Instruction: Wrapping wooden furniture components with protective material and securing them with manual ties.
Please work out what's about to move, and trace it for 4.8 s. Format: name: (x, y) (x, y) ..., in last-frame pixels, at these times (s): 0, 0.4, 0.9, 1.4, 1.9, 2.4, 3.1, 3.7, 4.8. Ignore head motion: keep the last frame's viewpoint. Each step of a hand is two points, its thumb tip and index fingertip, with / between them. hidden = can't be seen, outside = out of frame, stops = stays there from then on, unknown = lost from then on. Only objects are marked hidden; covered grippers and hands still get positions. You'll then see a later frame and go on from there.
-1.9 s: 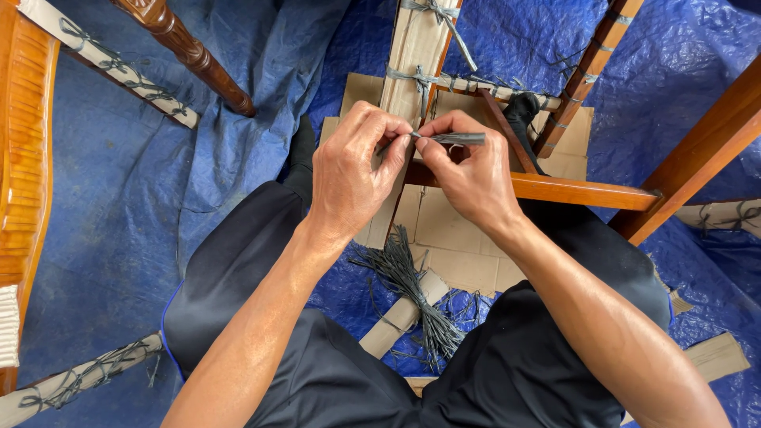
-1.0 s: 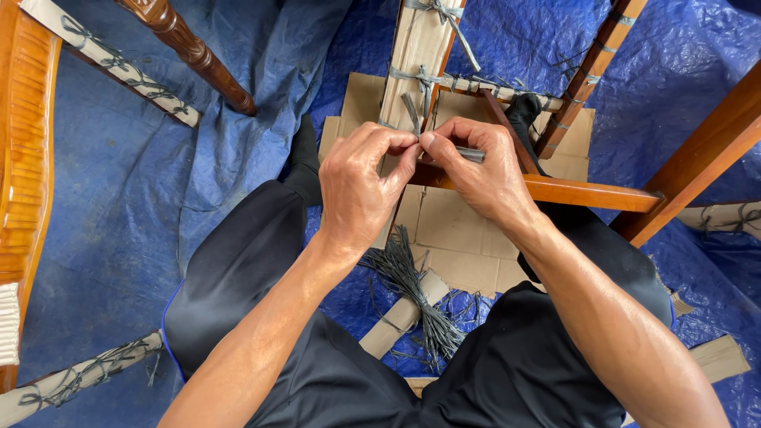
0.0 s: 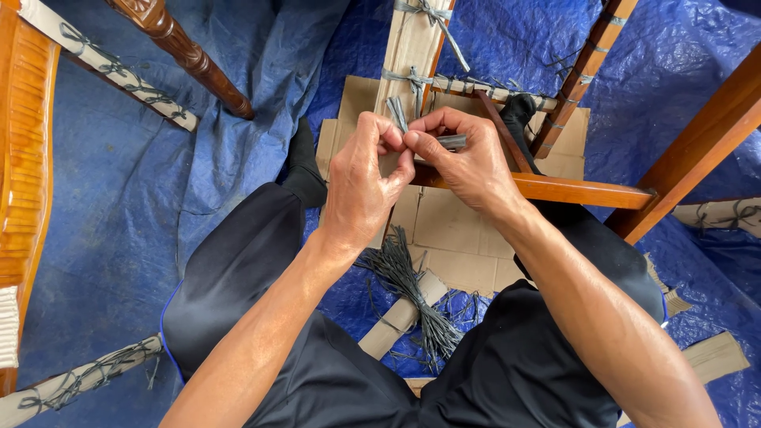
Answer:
bundle of grey plastic ties: (413, 296) (413, 296) (413, 296) (413, 296) (413, 296) (401, 295) (403, 326) (409, 319) (429, 313)
left hand: (411, 149)/(395, 137) (406, 148)/(390, 139) (410, 152)/(389, 136) (354, 213)/(336, 199) (343, 311)/(330, 300) (334, 315)/(328, 306) (363, 321)/(365, 314) (363, 324)/(362, 317) (423, 316)/(422, 306)
right hand: (411, 134)/(413, 135) (426, 127)/(434, 134) (455, 114)/(464, 126) (507, 150)/(507, 158) (435, 242)/(444, 238) (397, 303)/(415, 288) (393, 329)/(396, 320) (402, 336)/(403, 326) (428, 337)/(441, 335)

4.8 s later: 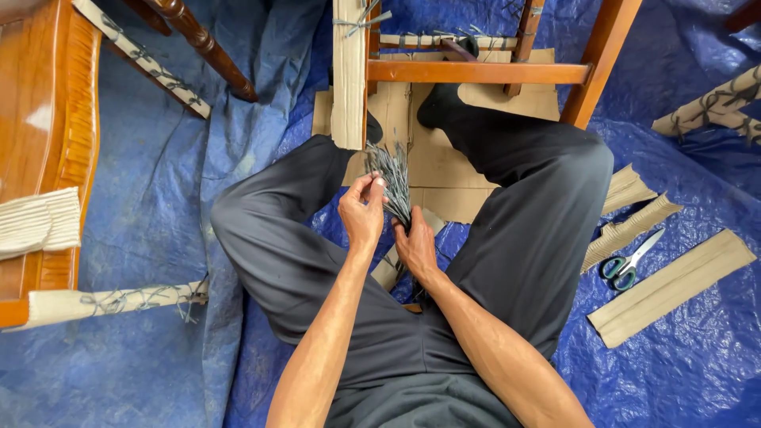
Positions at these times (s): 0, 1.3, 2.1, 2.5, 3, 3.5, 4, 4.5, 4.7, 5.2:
bundle of grey plastic ties: (401, 212) (399, 231) stops
grey plastic tie strip: hidden (391, 147) (340, 95) (310, 66) (307, 75) (308, 64) (330, 68) stops
left hand: (378, 178)/(379, 175) (304, 102)/(298, 95) (321, 69)/(336, 77) (289, 57)/(294, 52) (309, 85)/(301, 67) (331, 76)/(326, 58) (320, 63)/(320, 59) (333, 67)/(334, 78) (334, 69)/(338, 77) (321, 65)/(321, 72)
right hand: (397, 219)/(408, 218) (400, 150)/(390, 158) (359, 95)/(358, 91) (371, 87)/(366, 84) (332, 70)/(328, 60) (334, 86)/(323, 67) (342, 79)/(337, 72) (340, 74)/(336, 63) (340, 77)/(338, 67) (346, 74)/(350, 73)

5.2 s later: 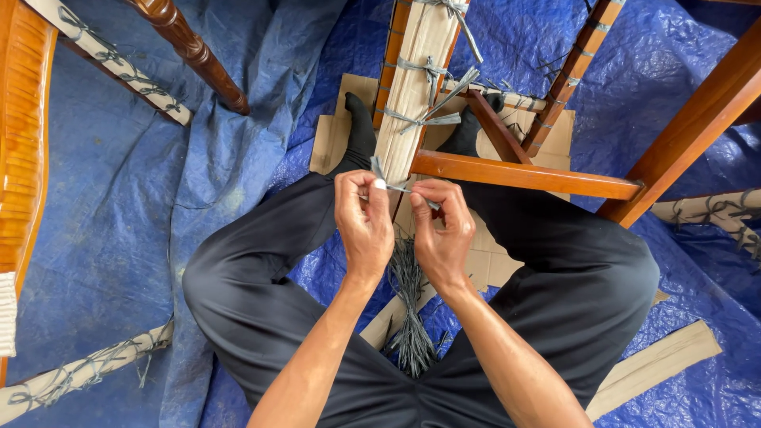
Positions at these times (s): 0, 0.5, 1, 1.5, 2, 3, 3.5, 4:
left hand: (384, 183)/(381, 186) (366, 175)/(364, 179) (370, 179)/(365, 177) (371, 180)/(366, 178) (370, 181)/(365, 180) (392, 181)/(387, 177) (395, 182)/(393, 172) (396, 181)/(393, 173)
right hand: (412, 196)/(418, 195) (423, 188)/(424, 194) (410, 198)/(414, 186) (417, 195)/(418, 181) (414, 187)/(415, 185) (400, 177)/(402, 172) (405, 174)/(411, 167) (408, 177)/(415, 170)

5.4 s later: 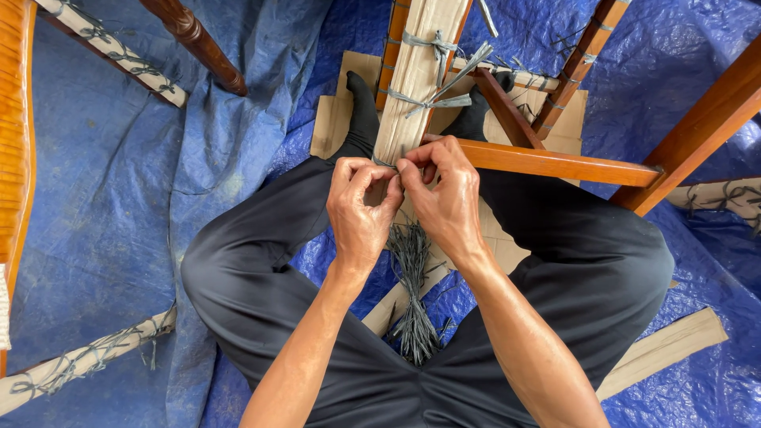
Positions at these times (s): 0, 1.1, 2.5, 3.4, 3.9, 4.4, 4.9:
bundle of grey plastic ties: (414, 295) (414, 295) (388, 286) (400, 279) (396, 278) (404, 281) (438, 289)
grey plastic tie strip: hidden hidden hidden hidden (362, 242) (335, 229) (379, 256)
left hand: (399, 178)/(390, 175) (381, 256)/(378, 256) (348, 230)/(360, 230) (340, 233)/(337, 231) (355, 225)/(352, 224) (301, 207)/(303, 204) (378, 248)/(385, 248)
right hand: (402, 164)/(411, 159) (436, 252)/(441, 261) (375, 293)/(377, 272) (389, 280)/(397, 265) (388, 281)/(394, 264) (403, 286)/(405, 271) (385, 295)/(387, 268)

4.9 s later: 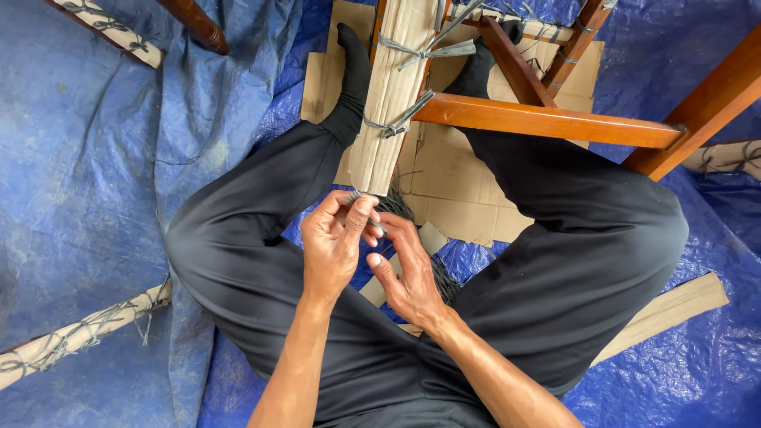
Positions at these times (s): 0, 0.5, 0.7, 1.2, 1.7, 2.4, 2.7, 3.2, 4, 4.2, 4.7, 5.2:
grey plastic tie strip: (366, 212) (436, 166) (404, 147) (358, 127) (373, 155) (380, 165) (409, 166) (396, 158) (394, 154) (396, 154) (387, 159) (395, 162)
left hand: (365, 203)/(373, 203) (332, 167)/(336, 162) (346, 130)/(365, 131) (326, 108)/(337, 101) (389, 172)/(383, 154) (430, 185)/(425, 176) (400, 159)/(402, 146) (391, 156)/(384, 160) (370, 147)/(369, 156) (367, 154)/(366, 163) (396, 168)/(387, 170) (396, 171)/(393, 152)
right hand: (374, 253)/(376, 225) (444, 180)/(432, 183) (418, 149)/(413, 149) (429, 149)/(422, 141) (419, 166)/(409, 156) (394, 183)/(391, 162) (400, 169)/(392, 164) (403, 175)/(402, 161) (415, 161)/(422, 164) (419, 156)/(425, 162) (399, 156)/(404, 152) (402, 160)/(401, 154)

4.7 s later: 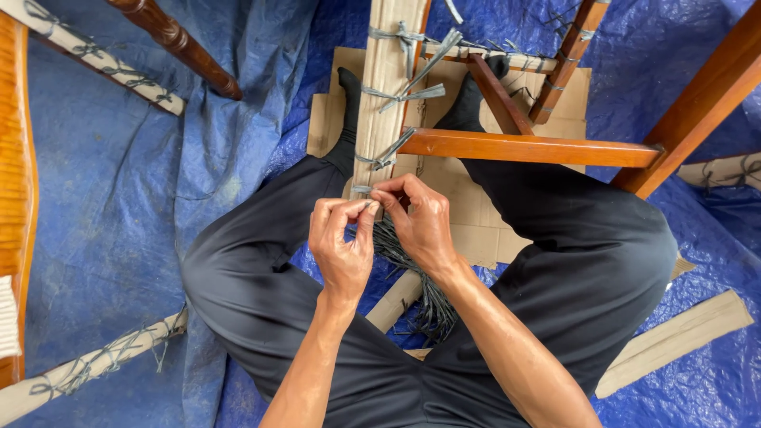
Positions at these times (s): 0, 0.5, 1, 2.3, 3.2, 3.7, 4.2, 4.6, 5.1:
grey plastic tie strip: (369, 194) (376, 196) (373, 201) (381, 193) (384, 197) (384, 195) stops
left hand: (374, 203)/(366, 205) (375, 206)/(370, 189) (374, 210)/(360, 189) (370, 198)/(366, 193) (360, 200)/(366, 190) (357, 190)/(355, 187) (331, 200)/(330, 191) (355, 237)/(353, 233) (342, 224)/(340, 225)
right hand: (380, 191)/(384, 187) (381, 195)/(381, 189) (380, 192)/(380, 191) (382, 203)/(379, 190) (376, 195)/(385, 198) (379, 198)/(390, 200) (425, 201)/(428, 200) (405, 273)/(418, 249) (400, 261)/(411, 244)

